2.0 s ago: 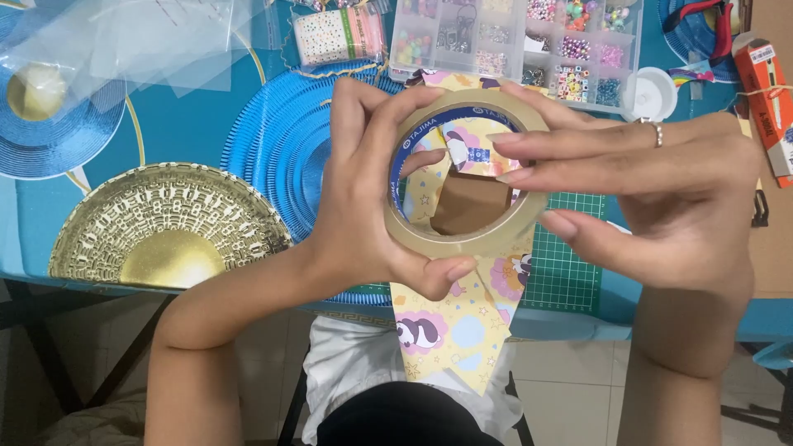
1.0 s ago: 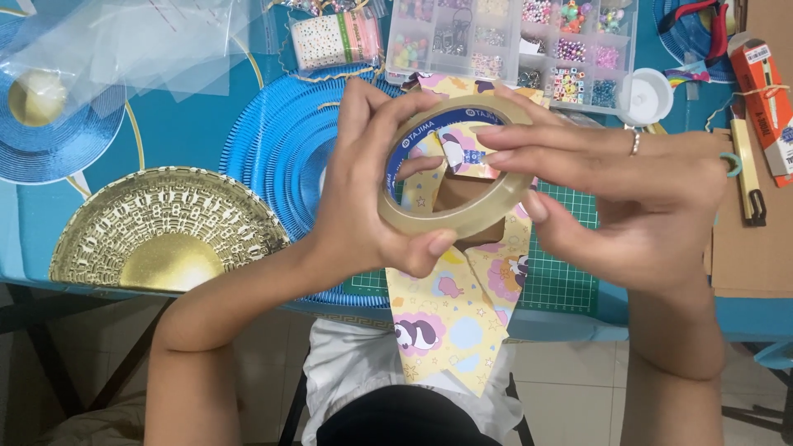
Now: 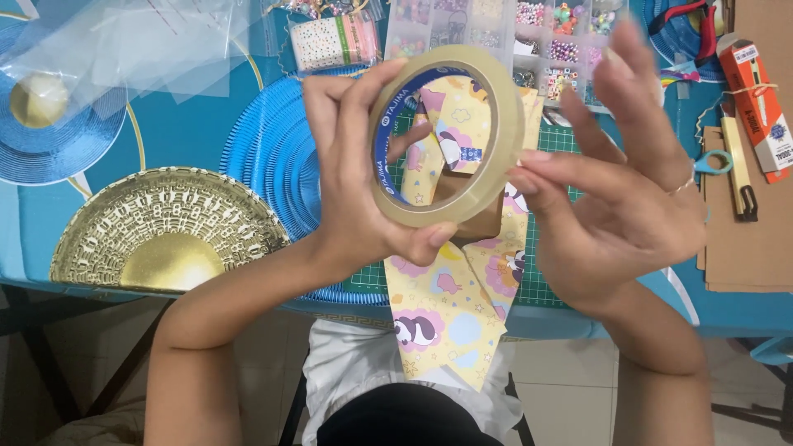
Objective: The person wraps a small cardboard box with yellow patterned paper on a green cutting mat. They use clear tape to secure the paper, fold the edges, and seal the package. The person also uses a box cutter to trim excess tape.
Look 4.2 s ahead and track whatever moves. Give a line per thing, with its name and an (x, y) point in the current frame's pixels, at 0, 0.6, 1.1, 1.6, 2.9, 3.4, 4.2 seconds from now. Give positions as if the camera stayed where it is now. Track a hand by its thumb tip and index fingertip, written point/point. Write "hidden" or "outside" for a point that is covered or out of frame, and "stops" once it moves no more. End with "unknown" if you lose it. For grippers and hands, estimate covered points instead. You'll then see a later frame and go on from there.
roll of clear tape: (446, 136) (449, 142) (462, 155) (459, 156) (466, 159) (434, 204) (362, 213)
left hand: (453, 219)/(398, 66) (447, 231)/(403, 71) (452, 243)/(428, 86) (458, 248)/(421, 77) (470, 256)/(426, 81) (391, 263)/(449, 139) (354, 254)/(412, 206)
right hand: (514, 167)/(528, 153) (565, 218)/(584, 149) (610, 129)/(595, 118) (529, 161)/(553, 151) (559, 181)/(585, 181) (614, 161)/(625, 174) (585, 191)/(588, 191)

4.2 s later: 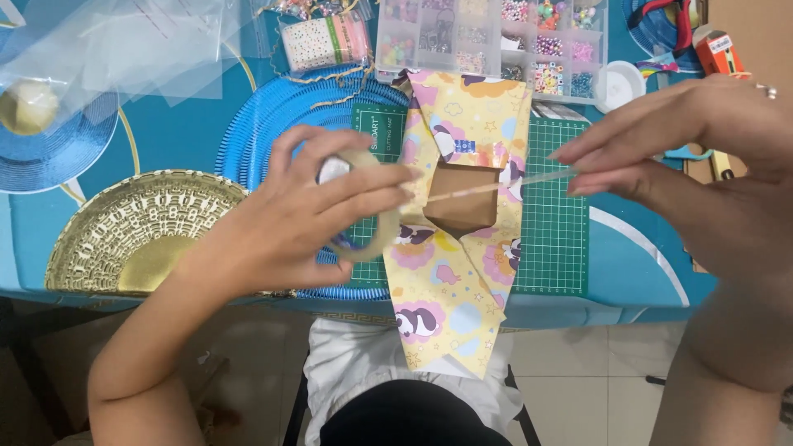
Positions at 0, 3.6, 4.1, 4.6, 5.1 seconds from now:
roll of clear tape: (359, 206) (519, 340) (557, 353) (541, 351) (525, 342)
left hand: (352, 247)/(409, 196) (464, 228)/(482, 249) (394, 283)/(443, 297) (424, 285)/(439, 282) (414, 274)/(421, 272)
right hand: (574, 171)/(577, 171) outside/(681, 441) outside/(663, 433) (651, 405)/(610, 376) (575, 296)/(519, 291)

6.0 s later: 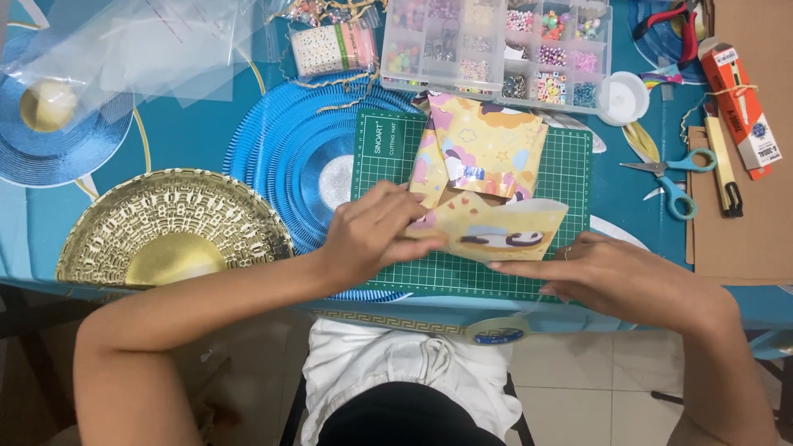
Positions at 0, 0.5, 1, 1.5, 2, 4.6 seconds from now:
roll of clear tape: (498, 332) (497, 327) (498, 359) (484, 311) (483, 310) hidden
left hand: (442, 248)/(422, 215) (404, 210)/(505, 218) (469, 251)/(482, 180) (458, 228)/(476, 186) (467, 198)/(465, 118) (431, 193)/(477, 160)
right hand: (580, 285)/(498, 264) (565, 387)/(489, 377) outside (531, 202)/(488, 164) (521, 192)/(485, 160) unknown

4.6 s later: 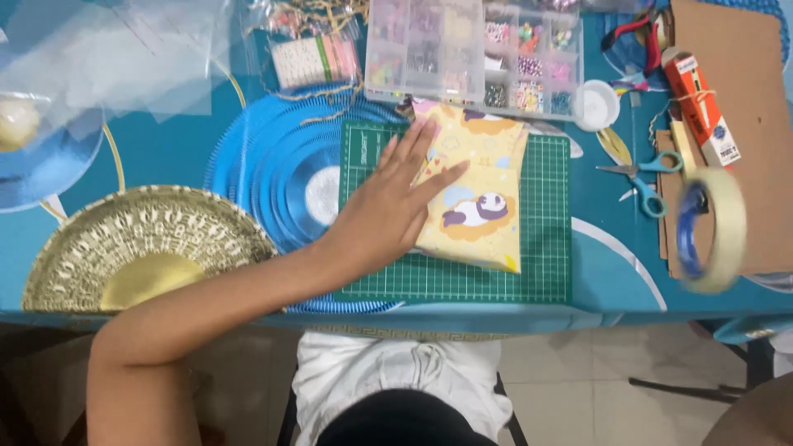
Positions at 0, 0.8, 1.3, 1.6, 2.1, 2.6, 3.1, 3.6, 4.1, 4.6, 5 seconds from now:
roll of clear tape: hidden hidden (364, 299) (362, 285) (384, 274) (364, 265) (331, 307) (238, 199) (269, 189) (267, 187) hidden
cardboard box in yellow patterned wrapping paper: (468, 186) (465, 189) (454, 201) (449, 228) stops
left hand: (420, 198)/(465, 164) (415, 181)/(428, 121) (423, 181)/(435, 137) (379, 192)/(401, 172) (394, 266)/(415, 235) (379, 281)/(388, 254) (346, 329)/(369, 312) (283, 217)/(271, 199) (291, 198)/(293, 165) (298, 212)/(301, 178) (299, 235)/(253, 267)

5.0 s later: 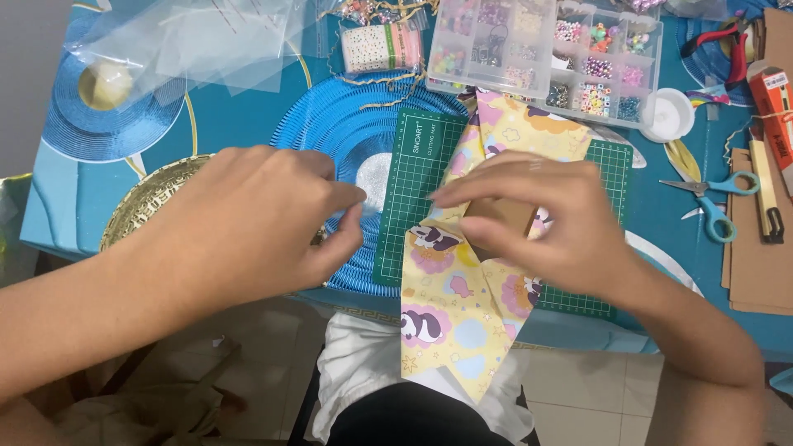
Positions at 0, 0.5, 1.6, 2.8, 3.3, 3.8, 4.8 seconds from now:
roll of clear tape: hidden hidden (347, 226) hidden hidden (204, 340) (352, 209)
left hand: (352, 209)/(305, 234) (360, 213)/(299, 243) (370, 236)/(309, 266) (373, 386)/(324, 391) (348, 383)/(319, 397) (136, 362)/(155, 348) (354, 267)/(374, 206)
right hand: (459, 224)/(444, 203) (372, 206)/(377, 193) (508, 240)/(489, 233) outside outside unknown

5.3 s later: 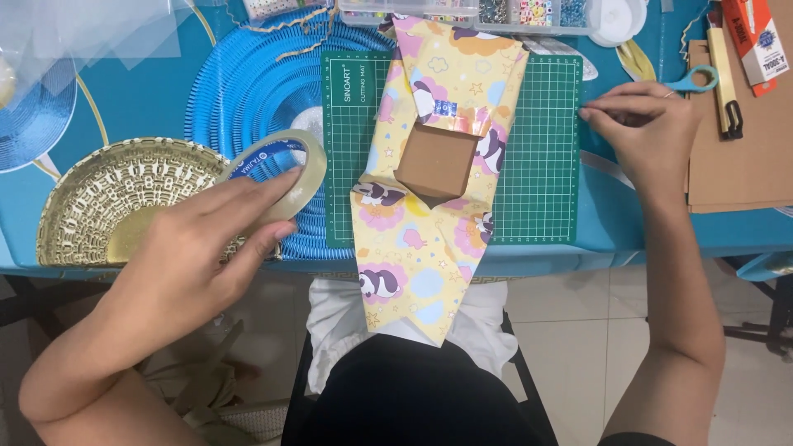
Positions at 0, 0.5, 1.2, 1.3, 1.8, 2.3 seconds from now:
roll of clear tape: (273, 181) (275, 185) (343, 162) (347, 164) (302, 178) (314, 231)
left hand: (288, 236)/(297, 171) (288, 239)/(299, 176) (386, 239)/(344, 123) (392, 233)/(339, 105) (344, 240)/(300, 120) (333, 257)/(355, 166)
right hand: (585, 105)/(592, 100) (612, 97)/(622, 96) (394, 206)/(401, 149) (379, 204)/(380, 167) (467, 166)/(475, 155) (498, 202)/(510, 204)

